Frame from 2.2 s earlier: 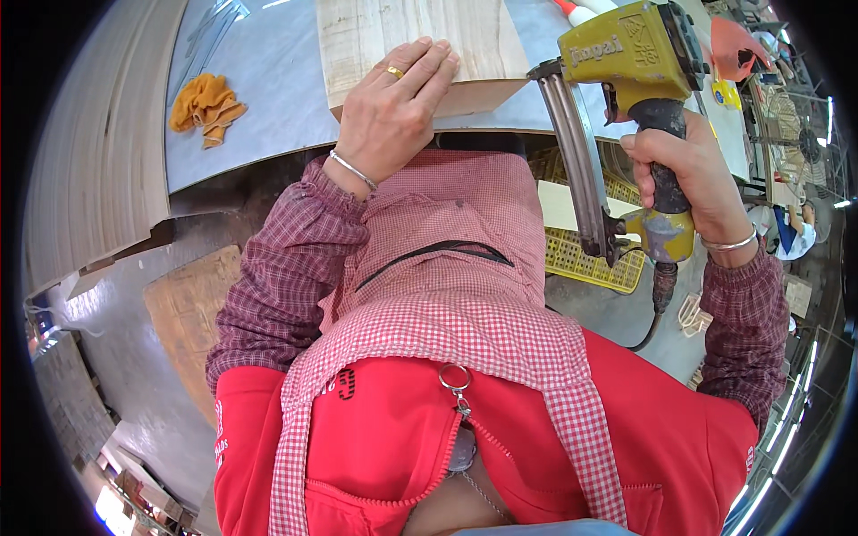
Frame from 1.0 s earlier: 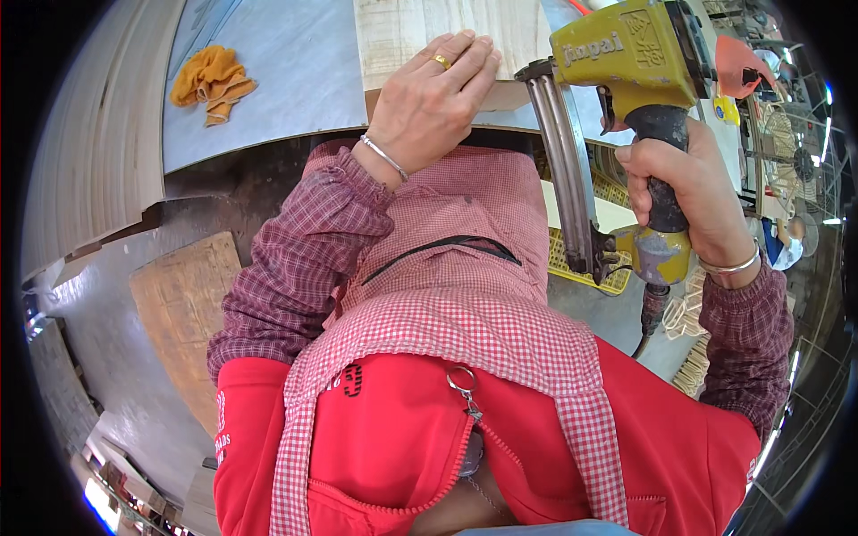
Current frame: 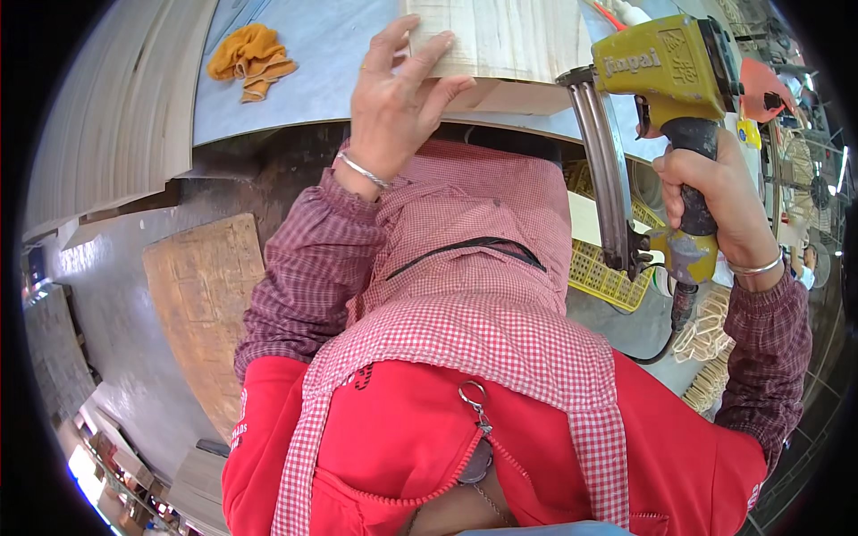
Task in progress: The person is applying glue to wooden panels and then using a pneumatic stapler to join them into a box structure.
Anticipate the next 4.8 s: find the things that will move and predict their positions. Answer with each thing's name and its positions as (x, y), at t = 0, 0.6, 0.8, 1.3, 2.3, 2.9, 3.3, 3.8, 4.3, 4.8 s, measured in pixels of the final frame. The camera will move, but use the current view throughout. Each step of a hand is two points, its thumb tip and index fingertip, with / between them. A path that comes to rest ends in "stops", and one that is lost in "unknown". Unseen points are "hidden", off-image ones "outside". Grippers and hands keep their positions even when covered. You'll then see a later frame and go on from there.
yellow pneumatic stapler: (669, 127) (667, 122) (666, 112) (656, 106) (659, 123) (670, 125) (661, 115) (636, 101) (622, 101) (708, 124)
long wooden box assembly: (493, 38) (496, 35) (503, 32) (508, 32) (502, 19) (506, 6) (508, 1) outside outside outside
left hand: (462, 72)/(457, 37) (469, 74)/(467, 40) (480, 71)/(478, 38) (491, 74)/(487, 39) (474, 73)/(465, 72) (475, 32)/(475, 40) (490, 24)/(482, 32) (502, 24)/(495, 30) (502, 25)/(494, 35) (482, 47)/(479, 63)
right hand: (668, 162)/(654, 155) (668, 161)/(655, 150) (668, 157)/(652, 148) (663, 153)/(647, 151) (670, 162)/(669, 157) (676, 166)/(676, 160) (670, 162)/(668, 153) (655, 162)/(642, 136) (641, 154)/(636, 139) (704, 156)/(701, 152)

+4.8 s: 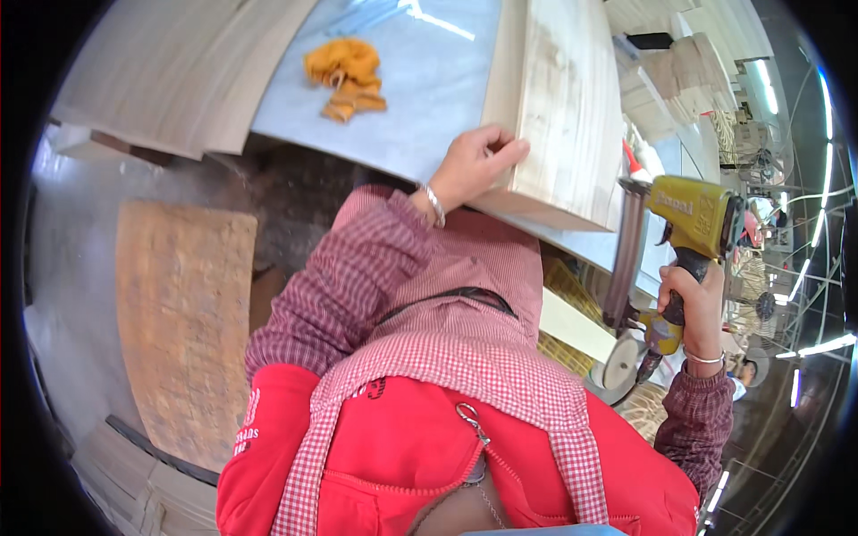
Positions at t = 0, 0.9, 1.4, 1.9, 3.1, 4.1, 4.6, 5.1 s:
yellow pneumatic stapler: (678, 251) (658, 240) (655, 235) (656, 251) stops
long wooden box assembly: (560, 100) (555, 71) (551, 76) (568, 81) (434, 78) (523, 150) (520, 150) (558, 100)
left hand: (521, 147)/(511, 158) (459, 158)/(459, 173) (451, 155)/(453, 166) (442, 169)/(460, 188) (118, 220)/(163, 224) outside outside (452, 28)/(457, 40)
right hand: (668, 272)/(666, 269) (649, 255)/(664, 245) (643, 243)/(663, 238) (586, 234)/(583, 210) (573, 63)/(570, 51) (577, 348)/(587, 341) (556, 352)/(570, 340) (566, 306)/(573, 275)

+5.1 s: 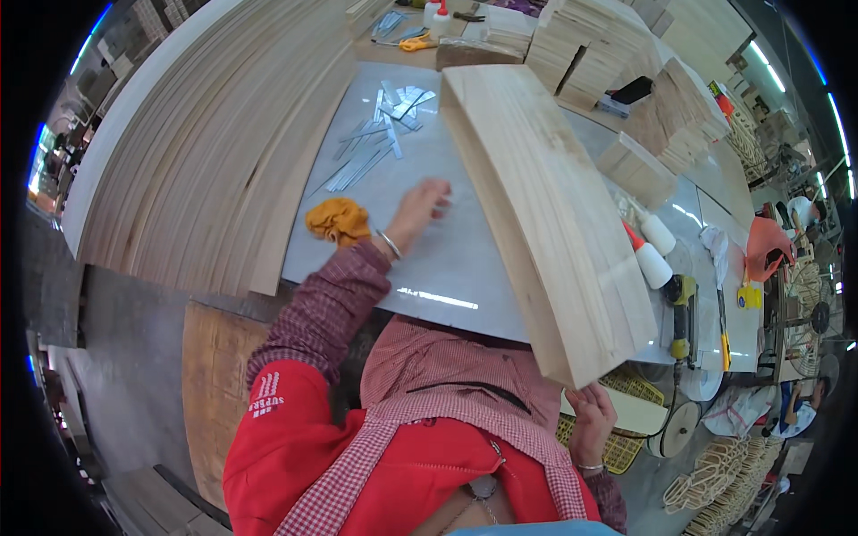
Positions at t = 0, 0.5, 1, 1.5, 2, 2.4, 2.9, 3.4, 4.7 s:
long wooden box assembly: (552, 214) (545, 170) (533, 169) (541, 211) (546, 222) (550, 227) (554, 229) (568, 223) (573, 153)
left hand: (438, 180)/(447, 186) (484, 237)/(489, 250) (475, 252)/(472, 228) (479, 263)/(476, 221) (477, 259)/(475, 220) (479, 263)/(482, 228) (513, 266)/(529, 241) (559, 276)/(575, 262) (555, 281)/(574, 262)
right hand: (582, 406)/(588, 376) (520, 307)/(515, 286) (556, 302)/(549, 287) (596, 297)/(612, 271) (578, 291)/(585, 271) (585, 291)/(591, 277) (589, 292)/(595, 278) (589, 300)/(600, 283) (578, 298)/(587, 291)

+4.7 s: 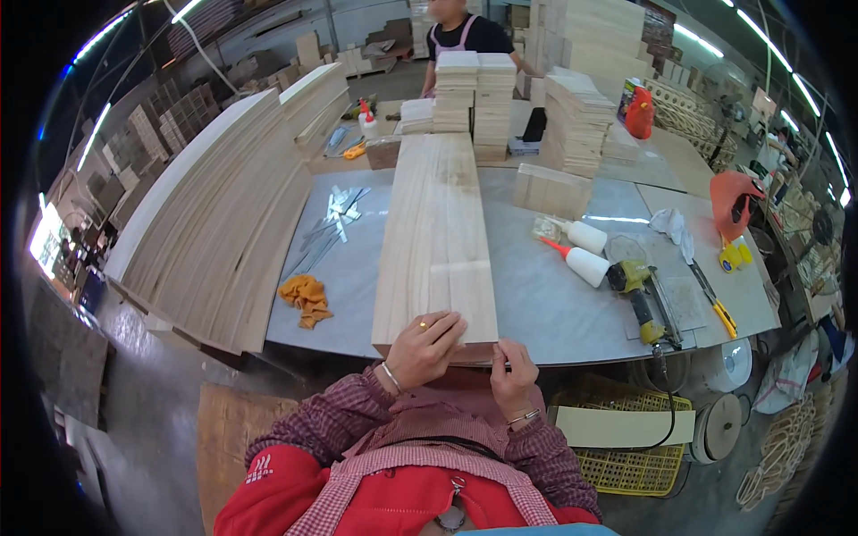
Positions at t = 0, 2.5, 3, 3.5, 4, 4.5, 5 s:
long wooden box assembly: (437, 234) (455, 281) stops

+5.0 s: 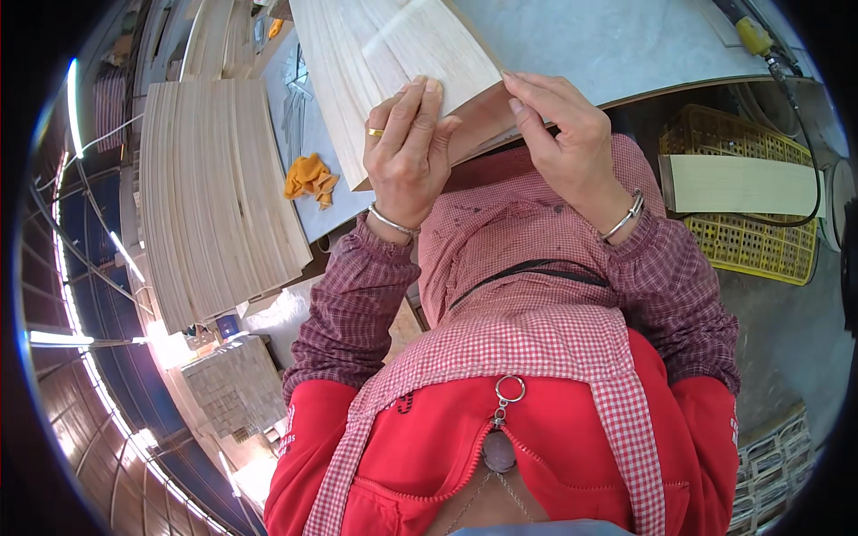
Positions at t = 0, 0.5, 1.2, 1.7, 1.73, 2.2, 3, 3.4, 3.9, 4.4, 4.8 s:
yellow pneumatic stapler: (744, 21) (744, 21) outside (659, 74) (637, 81) (625, 67) (594, 55) (547, 64) (505, 93) (513, 85) (523, 81)
long wooden box assembly: (389, 54) (392, 66) (396, 82) (398, 86) (399, 85) (405, 91) (406, 92) (403, 90) (410, 87) (409, 86) (398, 98)
right hand: (525, 107)/(507, 80) (608, 62)/(602, 28) (722, 3)/outside (668, 114)/(685, 123) (650, 124)/(670, 136) (614, 133)/(643, 151) (575, 135)/(606, 145) (524, 153)/(557, 158) (480, 176)/(514, 185) (501, 176)/(529, 178) (520, 168)/(549, 159)

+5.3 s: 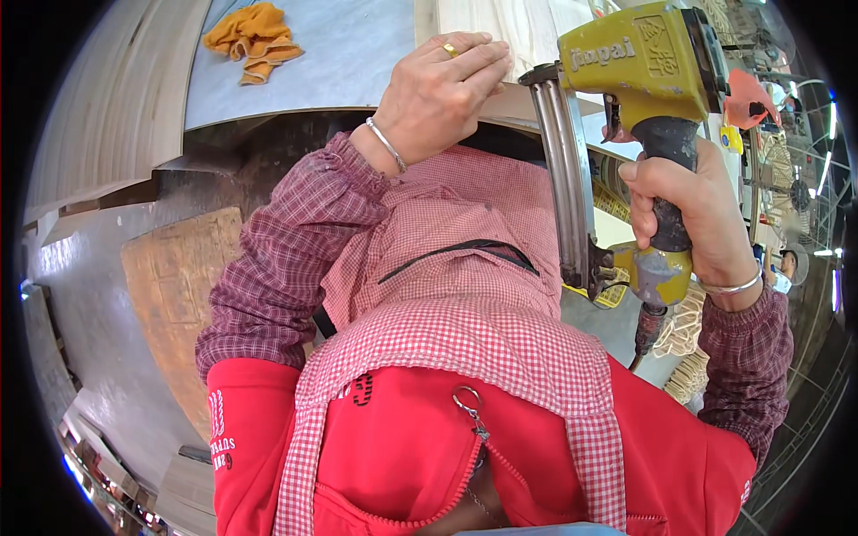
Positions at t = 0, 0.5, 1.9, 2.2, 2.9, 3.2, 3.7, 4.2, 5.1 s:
yellow pneumatic stapler: (642, 126) (638, 133) (651, 146) (660, 154) (664, 150) (664, 147) (662, 151) (686, 145) (556, 182)
long wooden box assembly: (503, 32) (508, 32) (495, 26) (492, 23) (494, 20) (493, 19) (491, 26) (535, 20) (431, 51)
left hand: (490, 77)/(511, 61) (489, 81)/(506, 63) (463, 87)/(482, 48) (456, 85)/(477, 52) (463, 86)/(482, 49) (465, 87)/(483, 53) (446, 89)/(464, 54) (444, 121)/(460, 70) (436, 142)/(444, 103)
right hand: (637, 171)/(630, 171) (633, 178)/(627, 175) (637, 185)/(639, 184) (638, 185)/(638, 177) (648, 187)/(645, 174) (646, 183)/(645, 173) (647, 182)/(644, 180) (680, 167)/(689, 163) (419, 11)/(408, 9)

